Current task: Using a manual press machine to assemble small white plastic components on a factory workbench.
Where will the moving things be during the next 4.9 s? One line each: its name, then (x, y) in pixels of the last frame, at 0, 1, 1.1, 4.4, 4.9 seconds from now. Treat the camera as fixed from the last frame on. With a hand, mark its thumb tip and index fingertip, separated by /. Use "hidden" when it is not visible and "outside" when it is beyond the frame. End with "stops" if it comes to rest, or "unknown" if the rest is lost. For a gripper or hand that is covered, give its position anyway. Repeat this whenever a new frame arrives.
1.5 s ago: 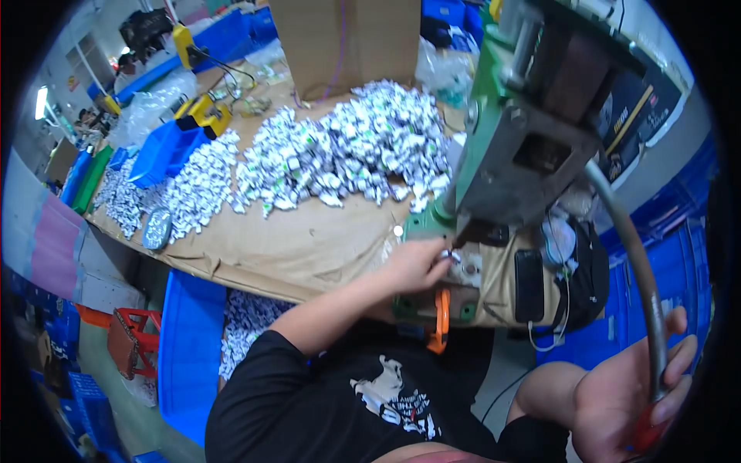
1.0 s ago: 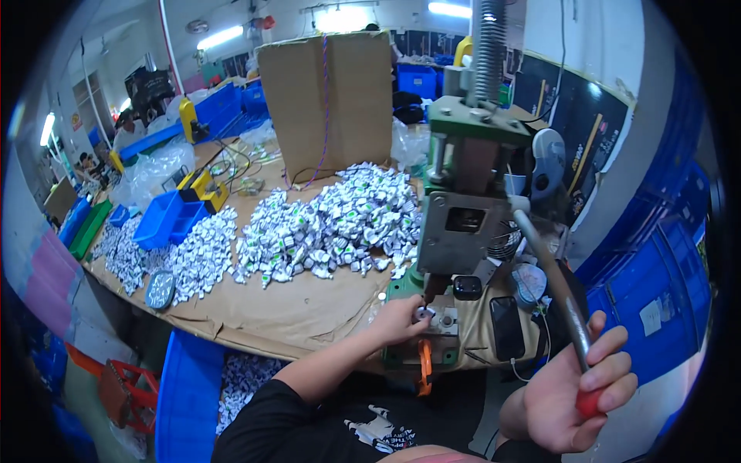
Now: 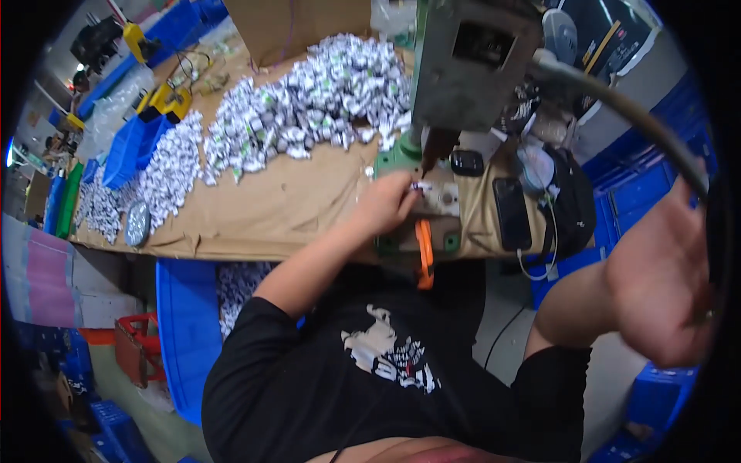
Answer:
metal press lever with red grip: (651, 126) (613, 69) (613, 69) hidden hidden
left hand: (417, 194)/(407, 190) (303, 171)/(293, 161) (306, 165)/(296, 156) (423, 192)/(416, 191) (425, 198)/(421, 185)

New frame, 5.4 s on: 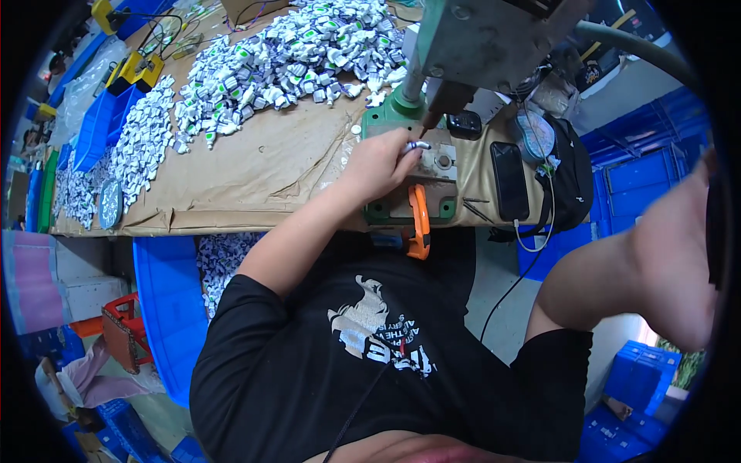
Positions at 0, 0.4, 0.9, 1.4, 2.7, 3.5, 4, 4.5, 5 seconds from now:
metal press lever with red grip: (666, 63) (649, 64) (649, 64) (649, 64) hidden hidden hidden hidden hidden
small white and purple plastic part: (417, 146) (255, 246) hidden hidden hidden hidden hidden hidden hidden
small white and purple plastic part: hidden hidden hidden (303, 118) (334, 134) (343, 132) (346, 136) (345, 127) hidden
left hand: (415, 156)/(410, 146) (260, 252)/(260, 245) (279, 139)/(275, 115) (296, 129)/(293, 112) (332, 141)/(324, 131) (343, 146)/(332, 139) (349, 147)/(336, 139) (345, 135)/(336, 134) (344, 139)/(344, 130)

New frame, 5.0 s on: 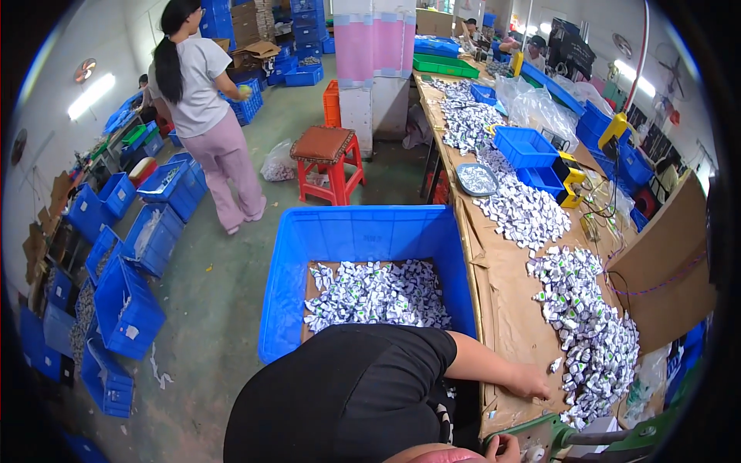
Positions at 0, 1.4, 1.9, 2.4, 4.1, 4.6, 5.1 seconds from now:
small white and purple plastic part: hidden (538, 393) (539, 391) hidden (538, 458) (535, 458) (504, 440)
left hand: (535, 399)/(542, 397) (534, 398)/(541, 391) (535, 399)/(543, 390) (529, 406)/(532, 393) (537, 456)/(536, 447) (533, 456)/(533, 449) (498, 429)/(512, 433)

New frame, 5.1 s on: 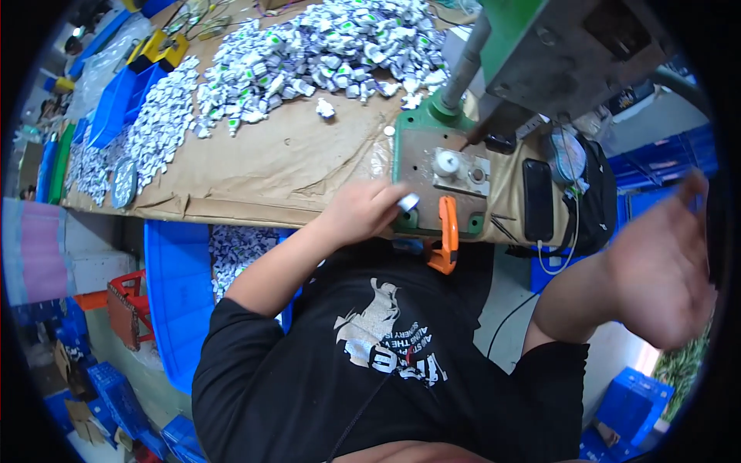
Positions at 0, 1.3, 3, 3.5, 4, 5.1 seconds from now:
small white and purple plastic part: (325, 109) (420, 132) (455, 158) (451, 162) (447, 160) hidden
left hand: (389, 207)/(400, 191) (423, 135)/(413, 139) (448, 163)/(440, 156) (453, 170)/(441, 160) (446, 169)/(442, 153) (347, 87)/(327, 91)
right hand: (683, 285)/(700, 226) (387, 229)/(390, 221) unknown

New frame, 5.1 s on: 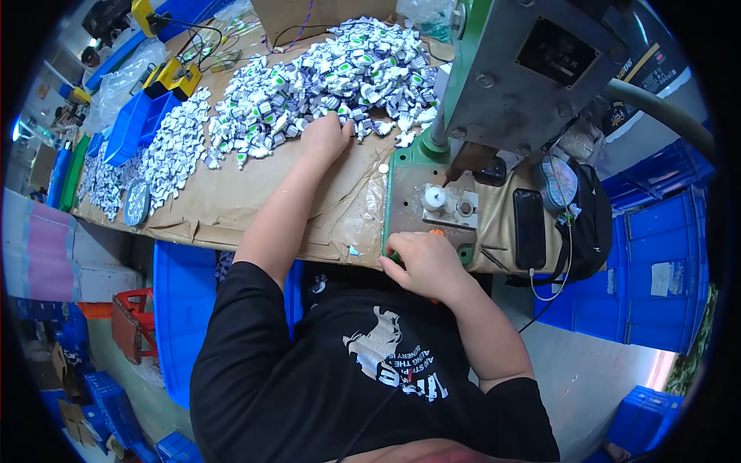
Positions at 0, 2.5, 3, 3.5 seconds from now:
left hand: (351, 125)/(334, 128) (351, 221)/(354, 216) (298, 235)/(298, 227) (369, 142)/(361, 131)
right hand: (385, 261)/(396, 254) (618, 250)/(630, 179) (377, 273)/(381, 258) (378, 265)/(384, 251)

